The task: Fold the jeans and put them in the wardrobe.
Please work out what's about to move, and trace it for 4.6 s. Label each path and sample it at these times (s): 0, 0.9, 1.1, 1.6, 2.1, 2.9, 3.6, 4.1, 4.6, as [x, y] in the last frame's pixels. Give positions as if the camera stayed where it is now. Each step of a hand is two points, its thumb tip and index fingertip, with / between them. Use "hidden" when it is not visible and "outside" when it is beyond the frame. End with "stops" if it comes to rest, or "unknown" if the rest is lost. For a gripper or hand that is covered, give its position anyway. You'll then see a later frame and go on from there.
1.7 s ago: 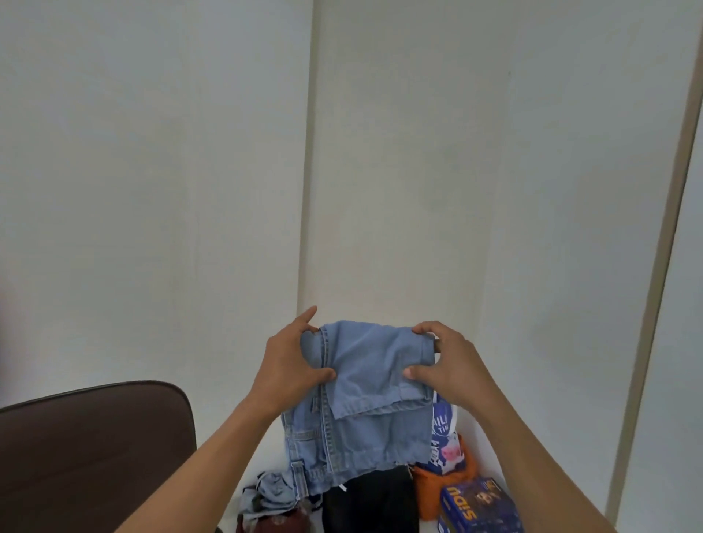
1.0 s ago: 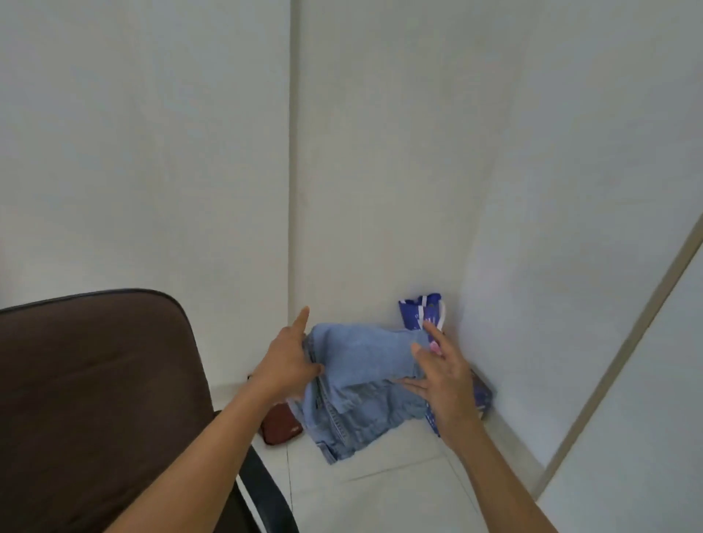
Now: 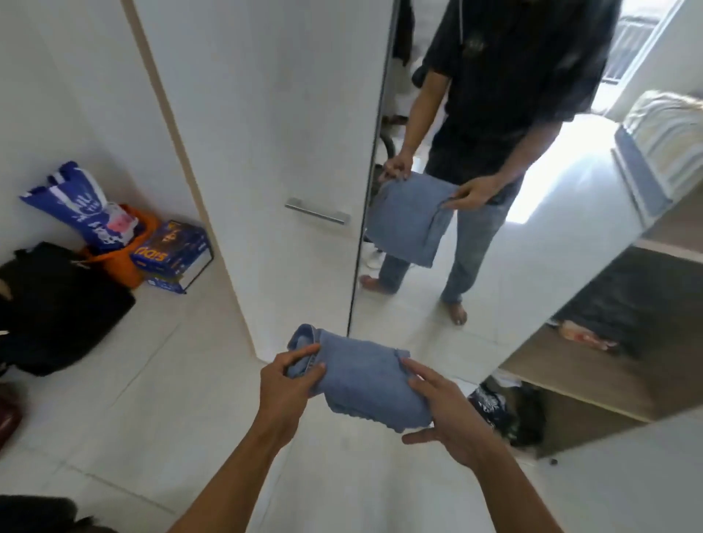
light blue jeans: [365, 377] outside outside outside outside outside outside outside outside
left hand: [323, 360]/[316, 349] outside outside outside outside outside outside outside outside
right hand: [409, 370]/[400, 360] outside outside outside outside outside outside outside outside

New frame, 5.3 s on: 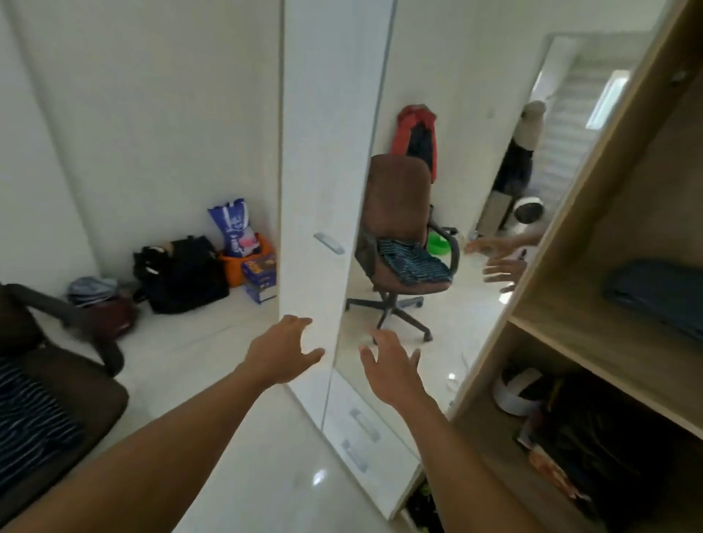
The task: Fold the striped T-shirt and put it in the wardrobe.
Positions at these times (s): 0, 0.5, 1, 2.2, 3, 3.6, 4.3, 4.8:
black T-shirt with teal stripes: [27, 423] [27, 423] [27, 423] [27, 423] outside outside outside outside
left hand: [328, 348]/[311, 318] [4, 370]/outside outside outside outside outside outside outside
right hand: [364, 343]/[366, 329] [79, 328]/[84, 316] outside outside outside outside outside outside

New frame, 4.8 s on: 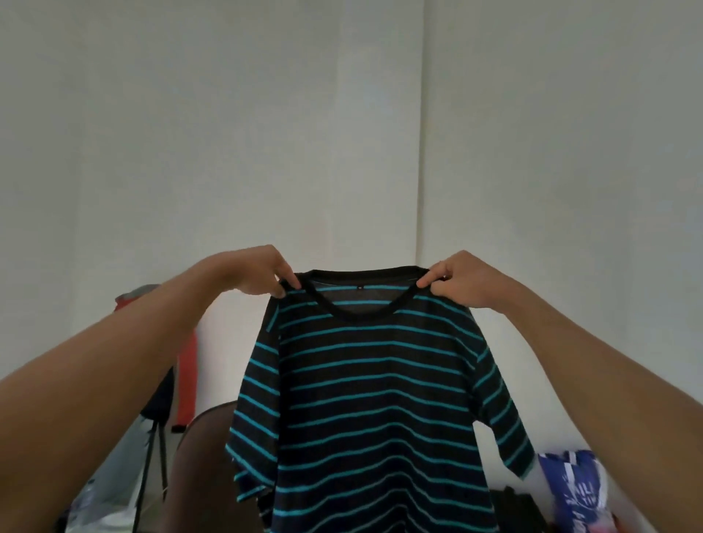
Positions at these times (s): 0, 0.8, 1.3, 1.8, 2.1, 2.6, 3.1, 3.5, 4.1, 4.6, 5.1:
black T-shirt with teal stripes: [376, 418] [355, 383] [352, 368] [363, 364] [354, 387] [312, 468] [270, 478] [269, 501] outside outside outside
left hand: [279, 291]/[299, 289] [308, 239]/[307, 226] [322, 235]/[316, 205] [317, 248]/[322, 224] [311, 277]/[319, 256] [277, 355]/[283, 357] [254, 401]/[261, 407] [249, 438]/[255, 446] outside outside outside
right hand: [431, 286]/[416, 288] [434, 226]/[433, 247] [408, 239]/[422, 215] [397, 242]/[396, 233] [389, 263]/[378, 263] [358, 341]/[339, 351] [307, 389]/[295, 408] [305, 428]/[292, 448] outside outside outside

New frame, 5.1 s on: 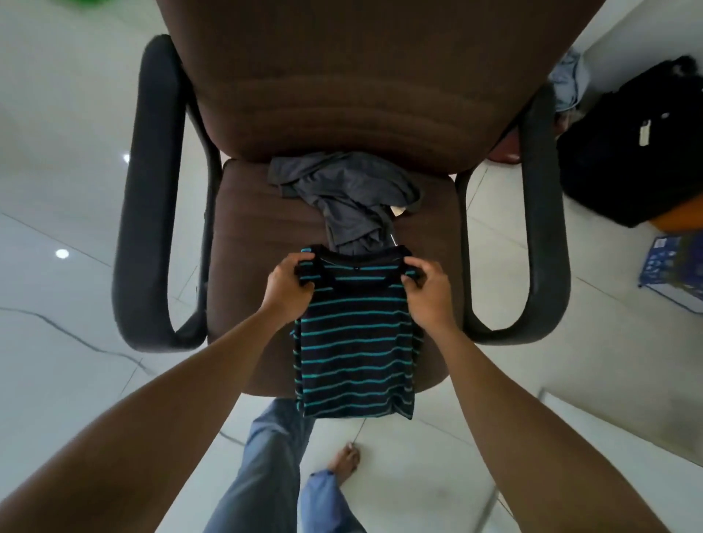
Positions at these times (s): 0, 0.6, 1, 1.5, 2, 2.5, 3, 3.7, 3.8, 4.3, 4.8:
left hand: [307, 290]/[312, 261] [323, 295]/[317, 296] [321, 298]/[311, 299] [314, 286]/[316, 288] [323, 313]/[306, 311] [316, 392]/[305, 391] [300, 416]/[296, 412] [308, 324]/[310, 310] [311, 323]/[311, 299] [311, 294]/[307, 275] [322, 360]/[304, 343]
right hand: [403, 277]/[403, 260] [382, 303]/[385, 312] [390, 298]/[396, 297] [388, 297]/[389, 297] [404, 307]/[407, 315] [399, 389]/[401, 393] [411, 405]/[405, 405] [400, 305]/[407, 301] [401, 296]/[404, 292] [411, 287]/[412, 280] [388, 348]/[405, 337]

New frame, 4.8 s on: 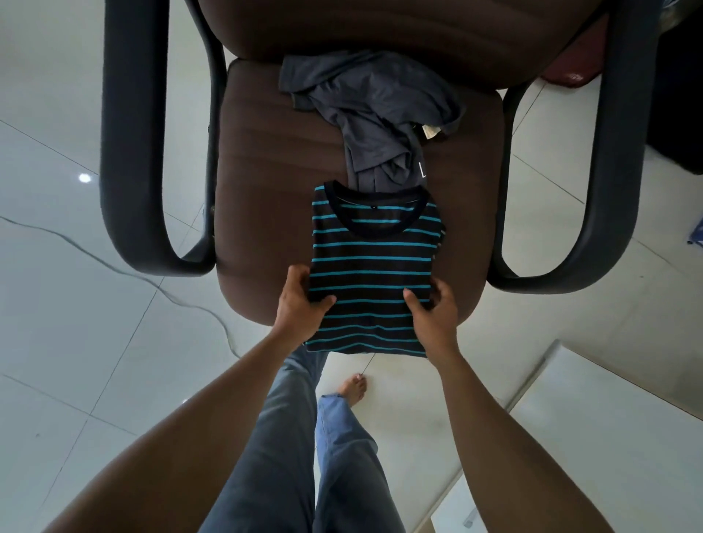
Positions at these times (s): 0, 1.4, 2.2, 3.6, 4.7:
black T-shirt with teal stripes: [372, 271] [410, 437] outside outside outside
left hand: [333, 297]/[315, 277] [365, 408]/[388, 371] outside outside outside
right hand: [404, 289]/[423, 279] [468, 442]/[480, 420] outside outside outside

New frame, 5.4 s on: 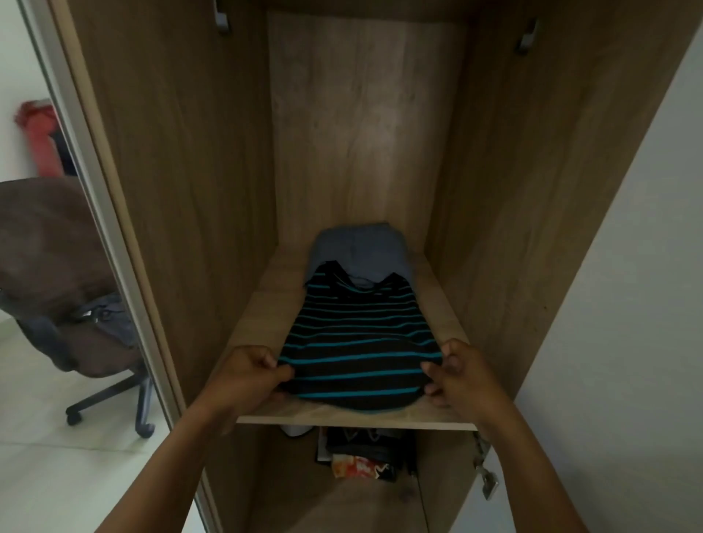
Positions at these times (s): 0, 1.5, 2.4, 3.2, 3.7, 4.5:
black T-shirt with teal stripes: [359, 344] [365, 346] [364, 346] [364, 324] [367, 332] [367, 332]
left hand: [292, 369]/[275, 373] [324, 289]/[317, 282] [332, 291]/[317, 278] [337, 376]/[354, 337] [356, 356]/[346, 324] [355, 357]/[343, 323]
right hand: [421, 367]/[431, 367] [400, 293]/[415, 283] [405, 296]/[424, 286] [385, 381]/[375, 357] [376, 360]/[385, 329] [380, 353]/[381, 335]

